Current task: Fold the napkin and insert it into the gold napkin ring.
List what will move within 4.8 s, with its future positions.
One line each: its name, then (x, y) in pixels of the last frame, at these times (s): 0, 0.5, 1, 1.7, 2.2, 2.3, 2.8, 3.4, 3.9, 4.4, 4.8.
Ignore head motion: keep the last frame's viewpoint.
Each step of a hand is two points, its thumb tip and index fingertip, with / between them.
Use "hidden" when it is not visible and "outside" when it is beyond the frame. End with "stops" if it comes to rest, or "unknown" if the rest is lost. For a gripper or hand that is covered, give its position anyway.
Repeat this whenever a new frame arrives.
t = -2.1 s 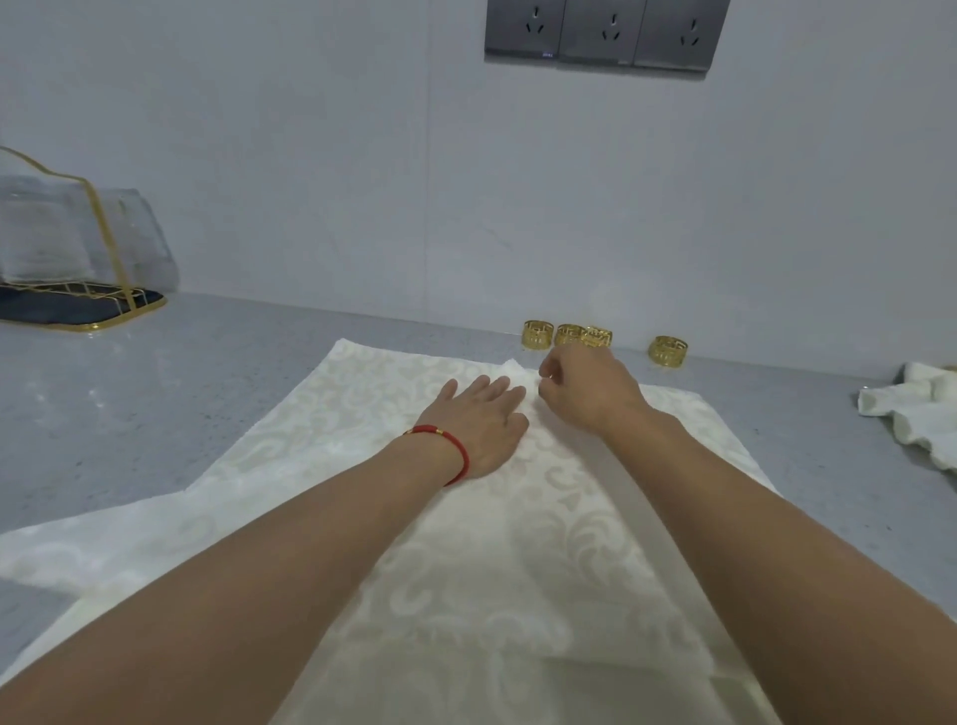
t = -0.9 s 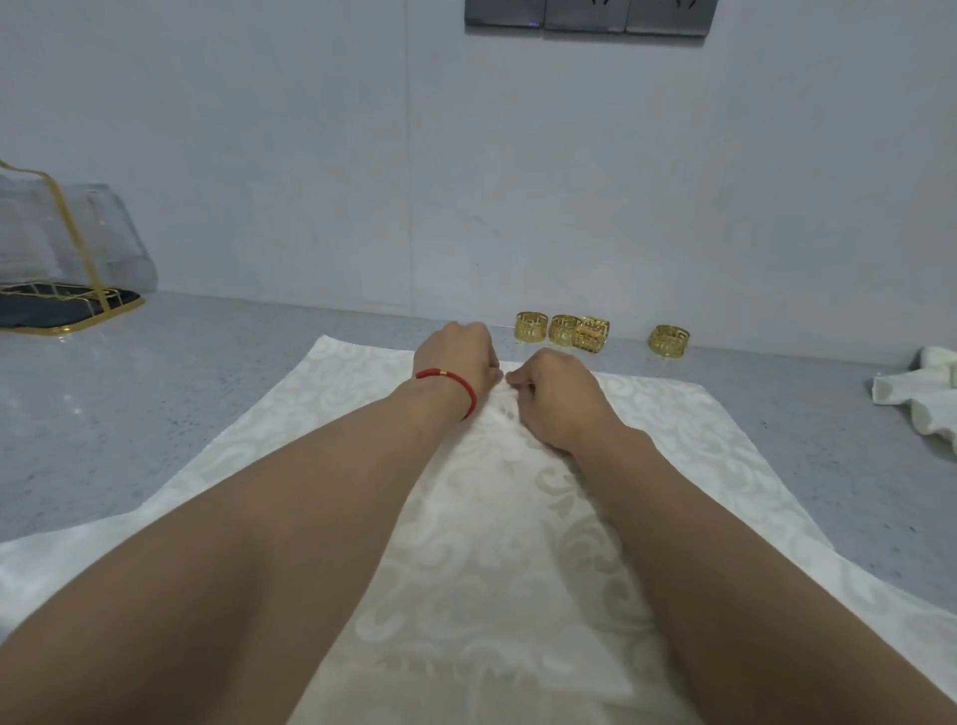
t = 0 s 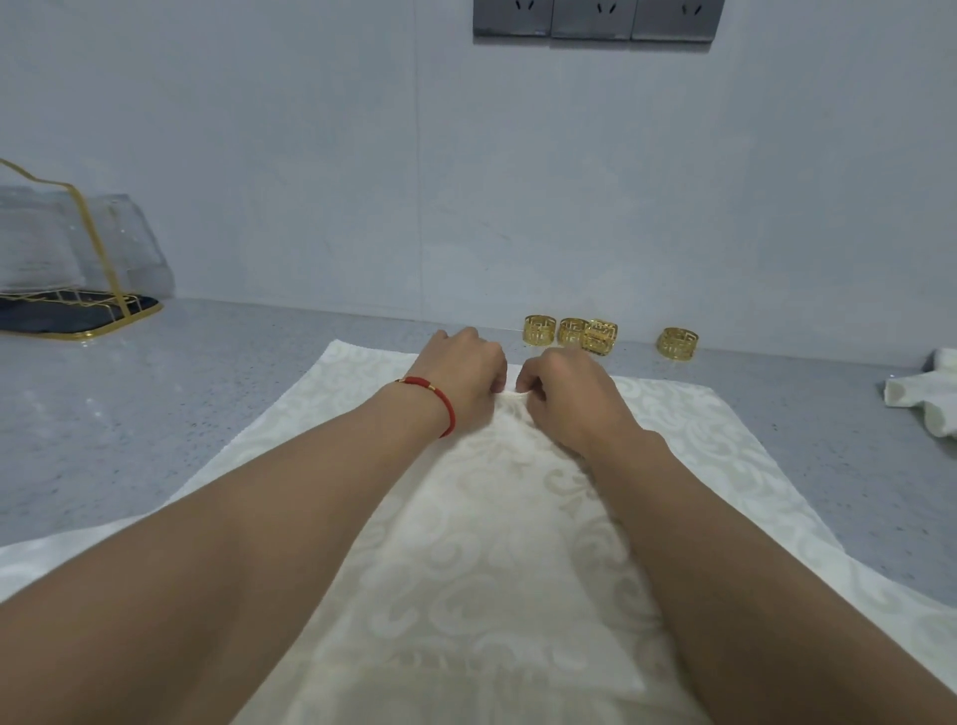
left hand: (484, 376)/(502, 386) (478, 376)/(493, 376) (464, 387)/(494, 394) (462, 388)/(484, 397) (457, 394)/(474, 392) (459, 394)/(479, 394) (441, 416)/(468, 414) (424, 420)/(450, 434) (421, 422)/(455, 425) (424, 430)/(444, 438) (428, 430)/(442, 434)
right hand: (544, 391)/(522, 392) (531, 382)/(517, 378) (542, 396)/(536, 413) (559, 412)/(533, 413) (554, 413)/(539, 410) (560, 416)/(536, 415) (565, 425)/(562, 426) (560, 428)/(562, 450) (569, 442)/(564, 446) (574, 452)/(580, 461) (570, 466)/(579, 460)

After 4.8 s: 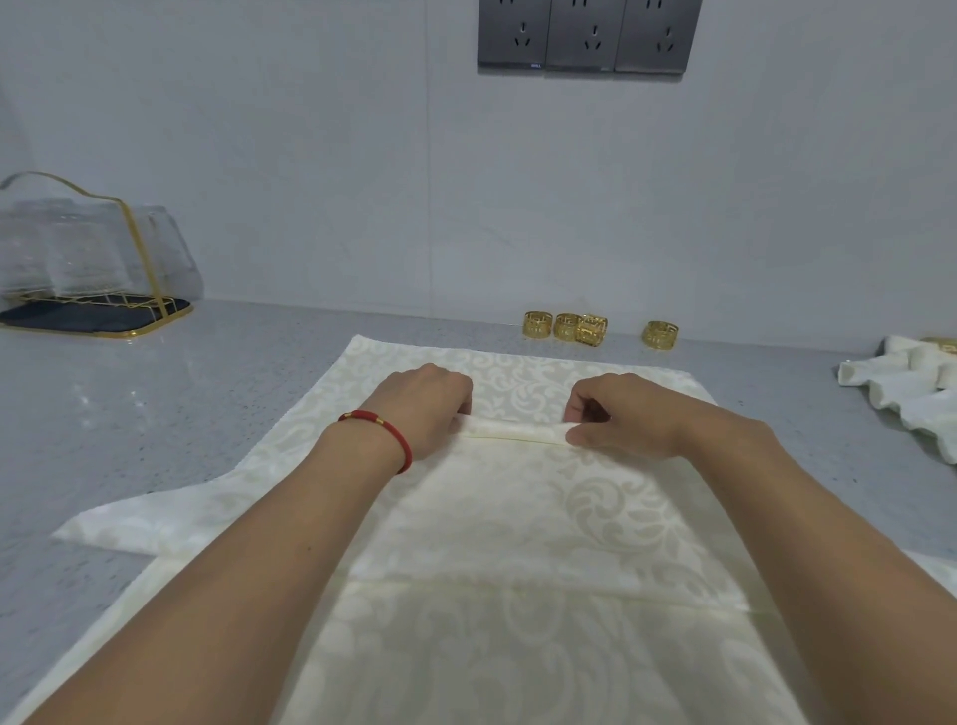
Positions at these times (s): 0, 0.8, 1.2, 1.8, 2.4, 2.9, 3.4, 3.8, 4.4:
cream patterned cloth napkin: (516, 508) (516, 513) (519, 488) (520, 488) (520, 495) (529, 473) (532, 467) (530, 475) (524, 484)
left hand: (447, 407)/(459, 411) (444, 432)/(453, 429) (424, 423)/(463, 430) (445, 428)/(452, 430) (432, 459)/(450, 446) (419, 452)/(456, 456) (431, 440)/(452, 442) (448, 451)/(457, 458) (443, 472)/(461, 467)
right hand: (567, 435)/(575, 430) (580, 451)/(580, 440) (600, 437)/(589, 434) (597, 441)/(592, 442) (605, 454)/(597, 455) (623, 468)/(608, 462) (625, 460)/(614, 461) (614, 461)/(611, 473) (594, 469)/(604, 481)

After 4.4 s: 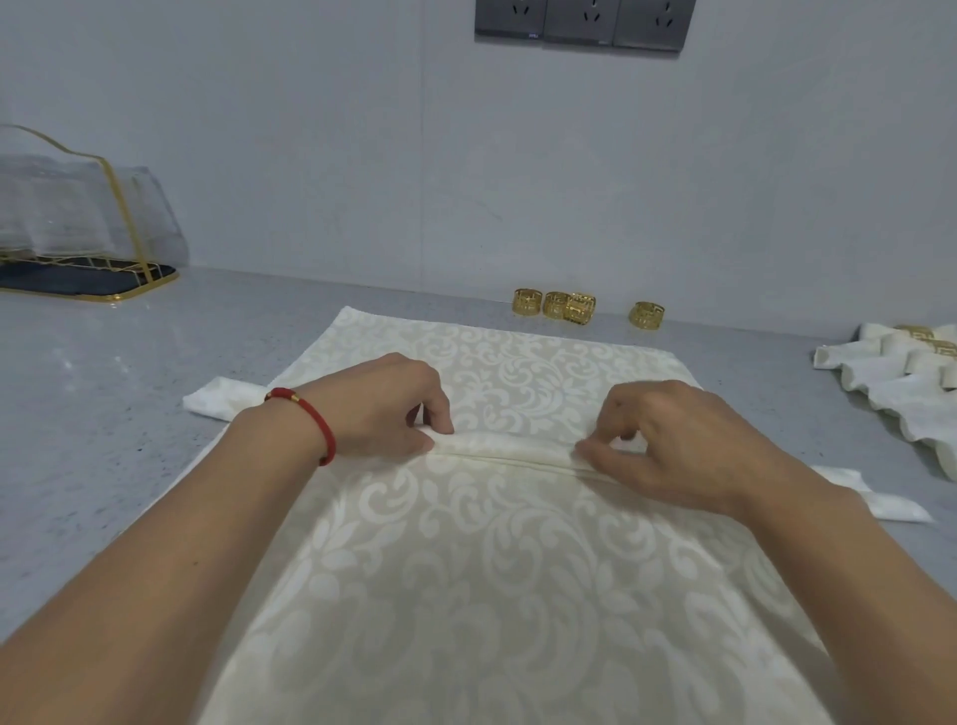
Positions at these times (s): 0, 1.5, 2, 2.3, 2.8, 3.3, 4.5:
cream patterned cloth napkin: (508, 450) (512, 450) (496, 460) (555, 468) (566, 468) (552, 465) (551, 472)
left hand: (430, 437)/(447, 433) (479, 438)/(436, 436) (468, 447)/(477, 449) (504, 453)/(502, 455) (521, 450)/(484, 444) (516, 442)/(487, 431) (531, 453)/(511, 446)
right hand: (576, 435)/(585, 448) (543, 471)/(496, 442) (551, 470)/(493, 445) (596, 420)/(566, 418) (592, 447)/(643, 446) (578, 430)/(596, 449) (549, 429)/(566, 424)

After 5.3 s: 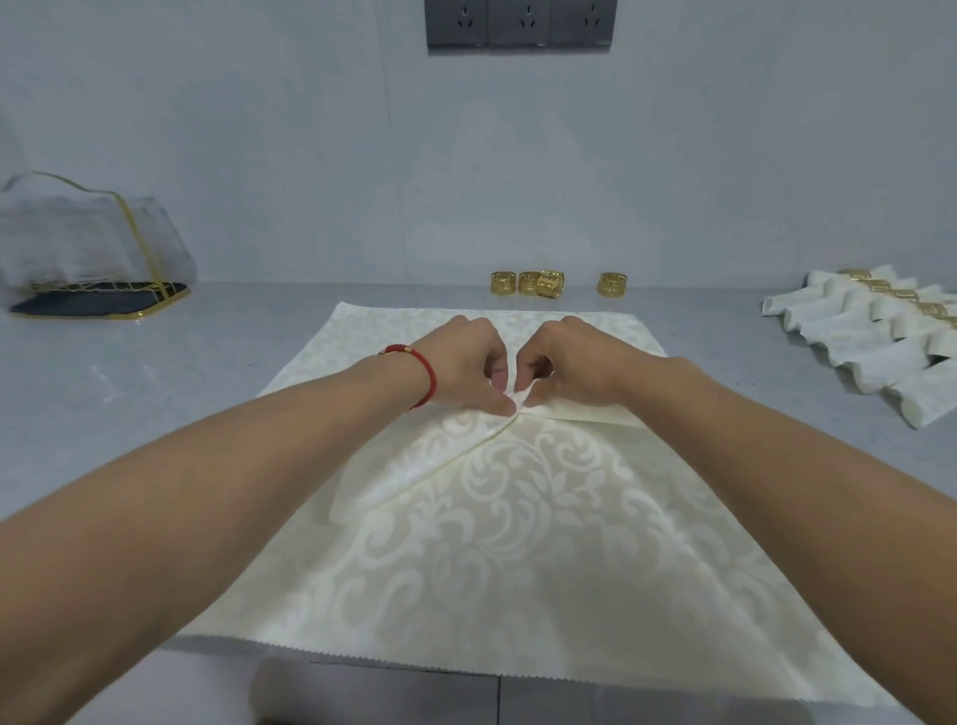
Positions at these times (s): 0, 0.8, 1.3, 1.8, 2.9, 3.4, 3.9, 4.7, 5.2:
cream patterned cloth napkin: (516, 407) (516, 399) (493, 346) (475, 337) (503, 342) (509, 350) (546, 346) (567, 339) (576, 351)
gold napkin ring: (612, 284) (612, 284) (612, 284) (607, 282) (602, 342) (594, 369) (576, 341) (599, 342) (606, 350)
left hand: (512, 407)/(498, 391) (512, 405)/(503, 387) (466, 353)/(458, 344) (457, 341)/(448, 342) (474, 355)/(466, 351) (481, 362)/(472, 357) (521, 372)/(524, 362) (525, 346)/(533, 355) (533, 354)/(541, 359)
right hand: (526, 401)/(521, 391) (526, 391)/(515, 381) (622, 328)/(605, 327) (605, 302)/(613, 285) (594, 360)/(596, 329) (592, 396)/(594, 349) (570, 358)/(586, 329) (608, 340)/(600, 344) (598, 344)/(599, 348)

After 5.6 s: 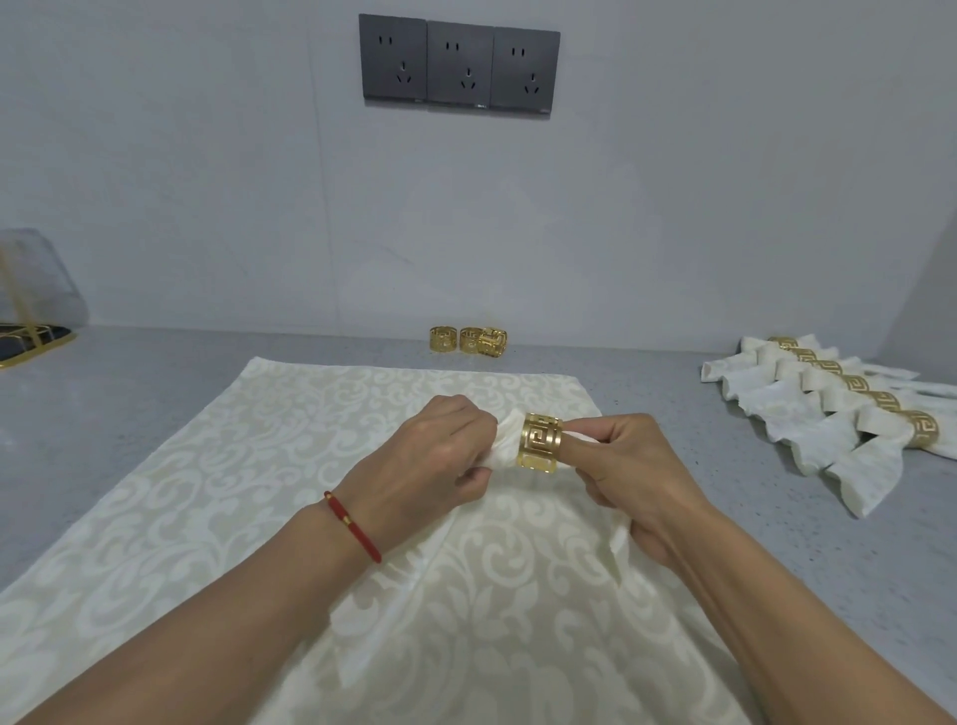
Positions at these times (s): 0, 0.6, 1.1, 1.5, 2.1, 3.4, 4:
cream patterned cloth napkin: (508, 441) (480, 456) (462, 488) (461, 486) (456, 479) (485, 439) (481, 433)
gold napkin ring: (540, 442) (512, 451) (498, 439) (492, 433) (488, 436) (511, 428) (505, 425)
left hand: (462, 455)/(464, 455) (530, 462)/(531, 439) (502, 441)/(509, 424) (496, 436)/(506, 409) (491, 440)/(507, 413) (479, 437)/(479, 413) (482, 412)/(490, 408)
right hand: (532, 431)/(531, 433) (507, 458)/(503, 448) (509, 436)/(506, 431) (508, 436)/(508, 424) (517, 432)/(520, 421) (539, 407)/(547, 444) (537, 400)/(538, 429)

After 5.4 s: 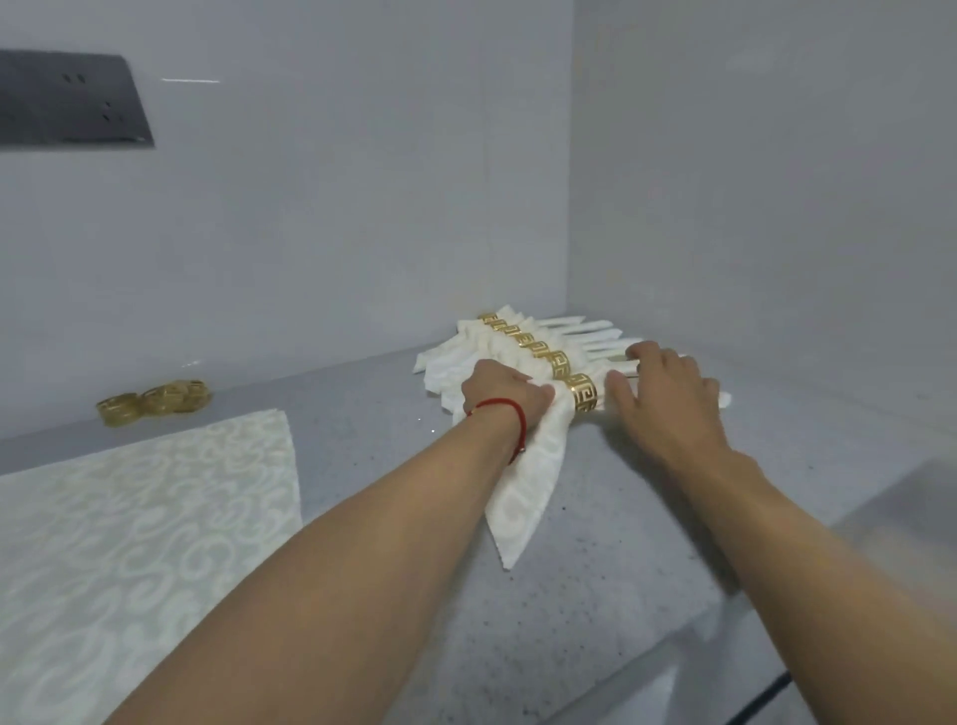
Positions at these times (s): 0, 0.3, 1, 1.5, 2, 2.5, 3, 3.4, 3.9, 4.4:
cream patterned cloth napkin: (556, 411) (563, 391) (559, 390) (559, 390) (559, 390) (559, 390) (559, 390) (559, 390) hidden hidden
gold napkin ring: (580, 393) (584, 372) (574, 378) (574, 378) (574, 378) (574, 378) (574, 378) hidden hidden hidden
cream patterned cloth napkin: (97, 546) (97, 546) (97, 546) (97, 546) (112, 608) (167, 612) (143, 621) (150, 604) (184, 602) (198, 596)
left hand: (551, 383)/(530, 381) (558, 365)/(532, 354) (360, 459)/(393, 445) outside outside outside outside outside outside (46, 515)/(79, 485)
right hand: (618, 375)/(631, 358) (610, 377)/(611, 358) (496, 448)/(491, 453) outside outside (34, 720)/(191, 685) outside/(49, 687) (71, 478)/(122, 497) (34, 536)/(50, 524) (50, 505)/(63, 516)

